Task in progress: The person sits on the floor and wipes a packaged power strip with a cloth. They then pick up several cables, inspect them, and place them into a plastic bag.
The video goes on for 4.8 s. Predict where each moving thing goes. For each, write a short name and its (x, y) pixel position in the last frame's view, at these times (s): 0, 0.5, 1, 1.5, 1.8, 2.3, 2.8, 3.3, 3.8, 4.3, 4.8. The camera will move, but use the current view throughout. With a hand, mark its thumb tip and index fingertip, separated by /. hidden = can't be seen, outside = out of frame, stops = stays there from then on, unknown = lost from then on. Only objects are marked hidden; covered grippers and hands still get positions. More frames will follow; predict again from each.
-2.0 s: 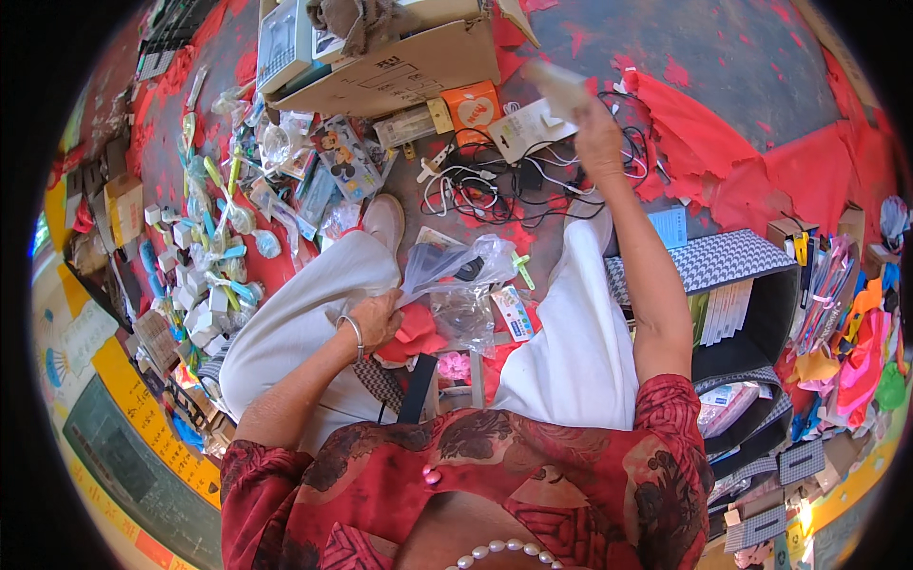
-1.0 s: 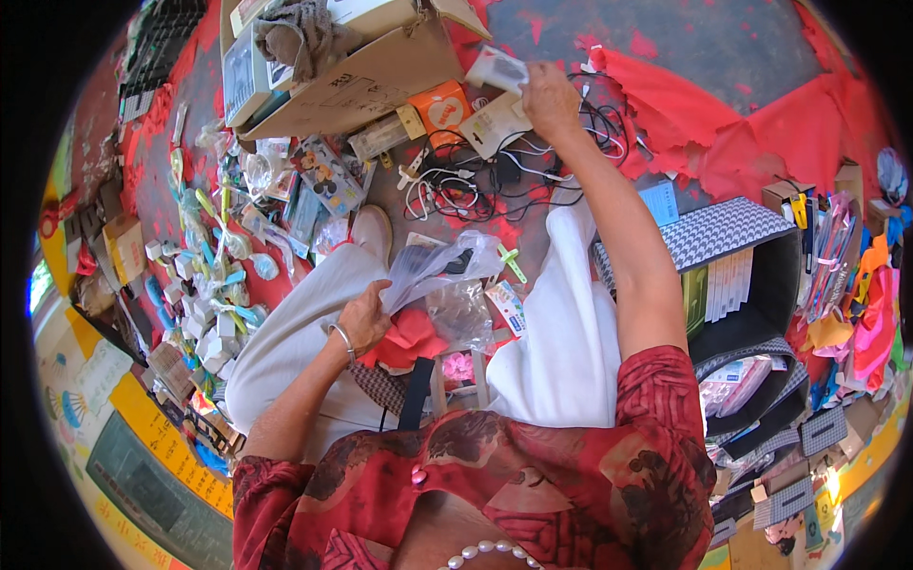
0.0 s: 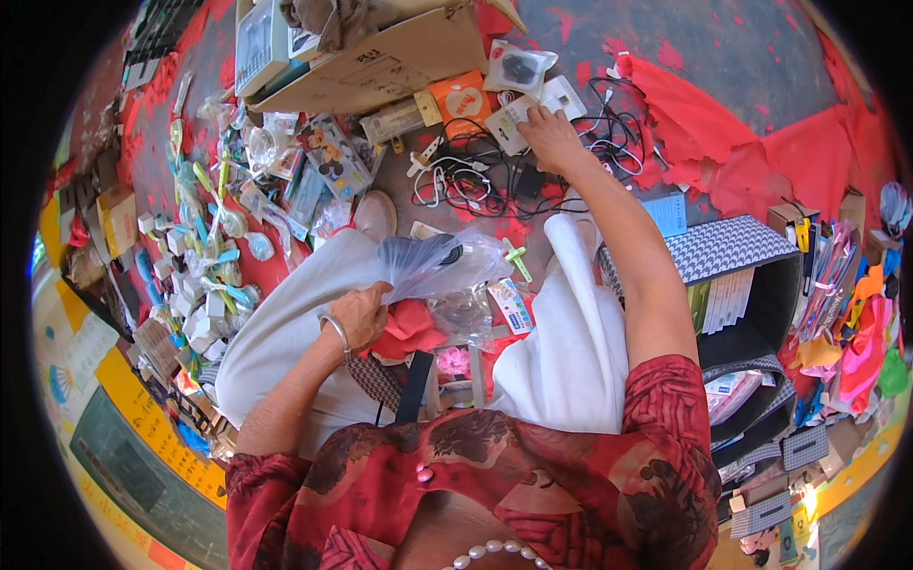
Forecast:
clear plastic bag: (439, 262) (440, 260) (440, 263) (442, 261) (434, 252) (437, 258) (430, 253) (449, 246) (454, 239) (430, 287) (434, 281)
white blister card package: (534, 115) (558, 121) (573, 116) stops
coiled white cable: (506, 100) (506, 100) (519, 130) (539, 88) (581, 77) (696, 122) (794, 141) (507, 137) (392, 257) (421, 274) (421, 257)
loose white cable: (451, 184) (451, 184) (451, 184) (451, 184) (451, 184) (451, 184) (451, 184) (451, 184) (451, 184) (459, 167) (493, 201)
tangled black cables: (525, 174) (525, 174) (525, 174) (525, 174) (525, 174) (525, 174) (525, 174) (525, 174) (525, 174) (525, 174) (538, 156)
left hand: (379, 308)/(384, 289) (381, 306)/(385, 288) (383, 312)/(388, 291) (379, 299)/(377, 279) (378, 289)/(369, 285) (394, 279)/(381, 281) (376, 257)/(378, 282) (374, 253)/(396, 234) (373, 251)/(402, 237) (406, 329)/(409, 331) (406, 331)/(404, 333)
right hand: (535, 143)/(519, 121) (547, 130)/(542, 119) (528, 116)/(534, 113) (537, 85)/(529, 85) (576, 70)/(559, 62) (695, 105)/(693, 111) (803, 127)/(784, 110) (519, 116)/(510, 137) (431, 253)/(412, 238) (478, 140)/(478, 135) (531, 201)/(532, 200)

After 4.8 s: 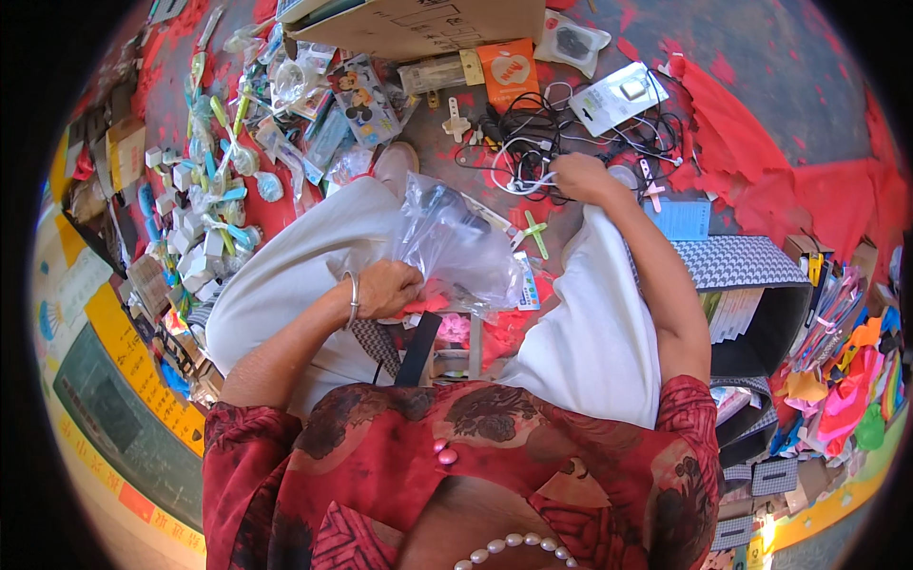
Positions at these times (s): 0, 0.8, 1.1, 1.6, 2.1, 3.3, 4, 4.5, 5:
clear plastic bag: (454, 242) (430, 196) (422, 168) (423, 155) (456, 191) (448, 182) (444, 178) (463, 205) (466, 185)
coiled white cable: (447, 214) (448, 186) (420, 165) (424, 146) (451, 185) hidden hidden hidden hidden
loose white cable: (525, 171) (704, 139) (691, 114) (684, 130) stops
tangled black cables: (578, 135) (613, 123) (606, 119) (616, 129) stops
bundled black cable with colored plugs: (488, 134) (488, 134) (488, 134) (513, 136) (618, 125) (470, 193) (460, 179) (491, 206) (489, 182)
left hand: (417, 289)/(413, 292) (355, 201)/(373, 208) (341, 184)/(356, 189) (334, 178)/(349, 182) (374, 190)/(389, 196) (413, 185)/(429, 178) (397, 185)/(415, 181) (394, 211)/(402, 213) (394, 198)/(390, 206)
right hand: (561, 179)/(561, 178) (732, 160)/(726, 152) (651, 117)/(653, 114) (528, 146)/(533, 147) (621, 129)/(627, 134) (495, 198)/(496, 196) (493, 200)/(503, 195) (530, 234)/(545, 223) (551, 210)/(550, 209)

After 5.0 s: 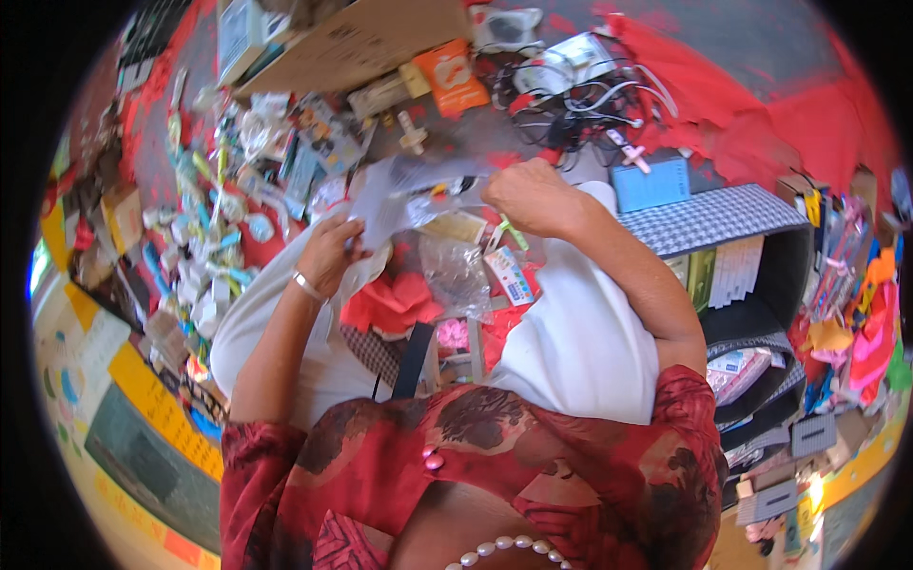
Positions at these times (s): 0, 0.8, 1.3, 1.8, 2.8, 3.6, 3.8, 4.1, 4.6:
clear plastic bag: (421, 192) (414, 202) (315, 156) (385, 220) (272, 272) (220, 242) (241, 221) (311, 245) (267, 253)
bundled black cable with colored plugs: (442, 185) (416, 208) (211, 272) (361, 269) hidden (189, 344) (205, 321) (217, 326) (234, 334)
left hand: (359, 218)/(356, 227) (363, 215)/(362, 222) (217, 172)/(250, 168) (343, 164)/(346, 161) (208, 196)/(252, 197) (95, 228)/(110, 167) (111, 265)/(107, 177) (198, 209)/(173, 108) (151, 181)/(181, 108)
right hand: (510, 199)/(509, 199) (492, 181)/(474, 181) (403, 43)/(377, 40) (390, 159)/(378, 151) (196, 206)/(222, 175) (188, 120)/(199, 150) (254, 62)/(249, 82) (306, 154)/(295, 168) (223, 207)/(267, 233)

